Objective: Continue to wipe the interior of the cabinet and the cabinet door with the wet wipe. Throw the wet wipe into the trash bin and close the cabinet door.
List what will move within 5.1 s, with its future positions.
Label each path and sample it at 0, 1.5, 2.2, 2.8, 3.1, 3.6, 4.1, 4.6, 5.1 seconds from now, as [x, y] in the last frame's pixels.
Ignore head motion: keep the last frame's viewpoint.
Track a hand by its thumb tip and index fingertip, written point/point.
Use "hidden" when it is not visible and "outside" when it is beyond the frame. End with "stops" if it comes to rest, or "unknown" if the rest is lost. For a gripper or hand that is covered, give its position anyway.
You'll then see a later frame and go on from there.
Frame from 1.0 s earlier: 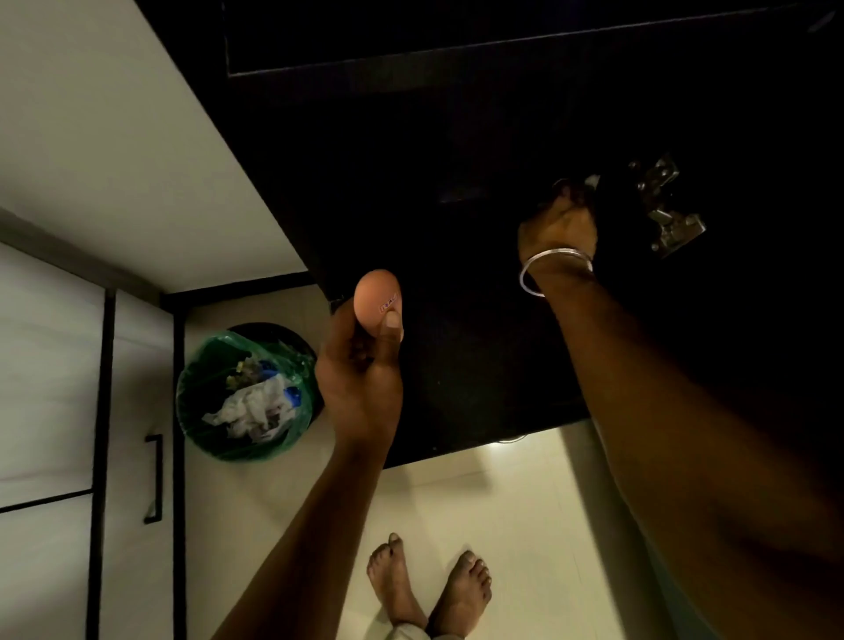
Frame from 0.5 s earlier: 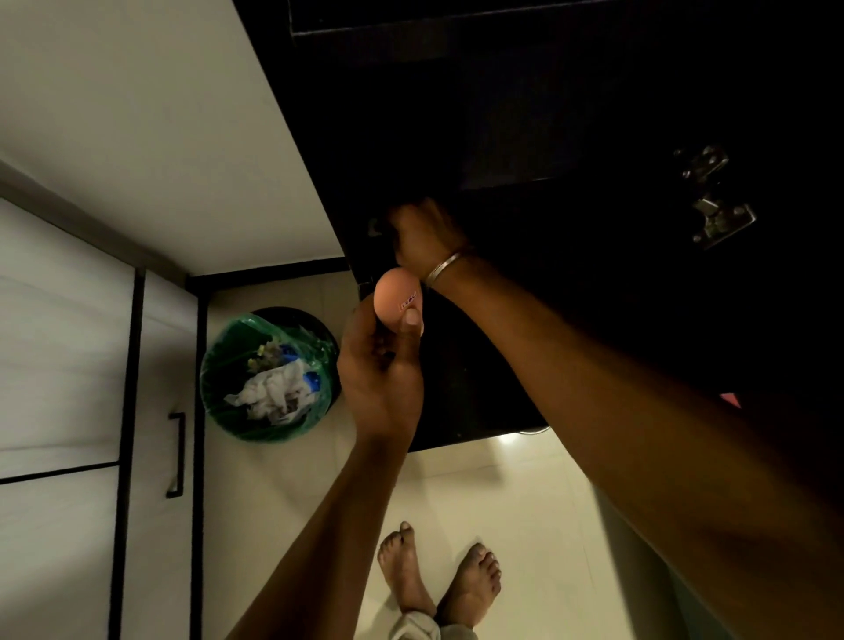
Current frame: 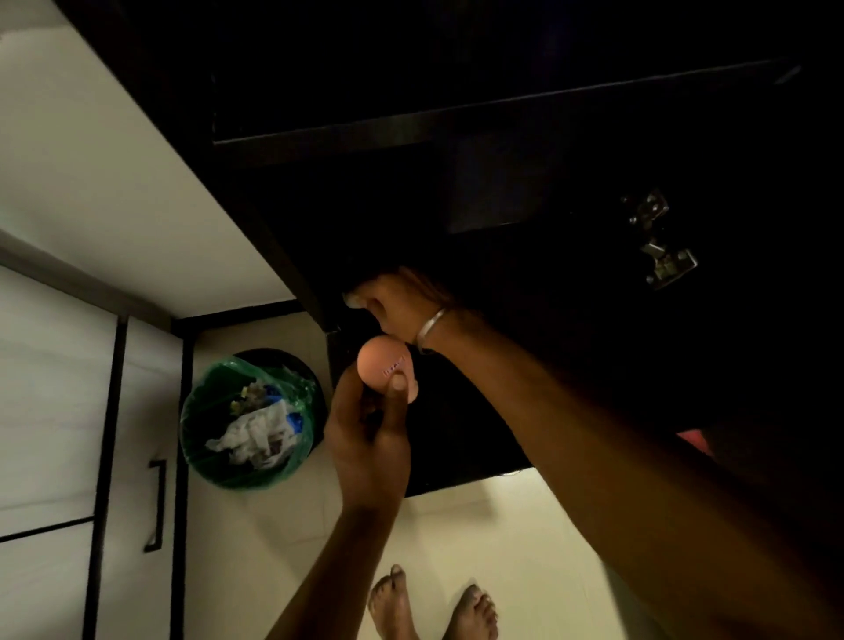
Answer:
white wet wipe: [353, 300] [535, 367] [535, 367] [535, 367] [527, 367] [737, 366] hidden hidden hidden
peach egg-shaped cosmetic bottle: [386, 366] [444, 318] [476, 217] stops
left hand: [397, 377]/[389, 359] [452, 329]/[436, 322] [431, 348]/[420, 324] [434, 351]/[423, 324] [445, 348]/[438, 325] [522, 321]/[528, 272] [623, 290]/[638, 203] outside/[20, 381] outside
right hand: [370, 303]/[350, 292] [478, 349]/[483, 301] [463, 243]/[493, 213] [493, 312]/[514, 290] [512, 383]/[513, 354] [532, 313]/[531, 285] unknown

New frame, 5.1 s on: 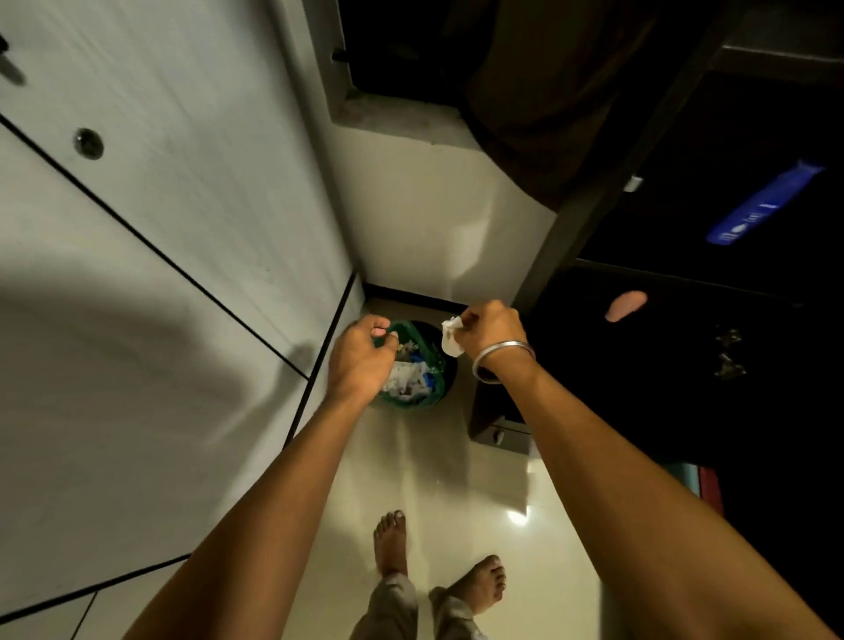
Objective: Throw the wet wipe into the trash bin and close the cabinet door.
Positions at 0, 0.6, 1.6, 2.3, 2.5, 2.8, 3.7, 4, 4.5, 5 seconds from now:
dark cabinet door with mirror: [798, 435] [798, 435] [798, 435] hidden hidden hidden hidden hidden outside hidden
left hand: [393, 335]/[391, 326] [369, 298]/[369, 290] unknown
right hand: [457, 327]/[458, 326] [494, 290]/[488, 291] unknown

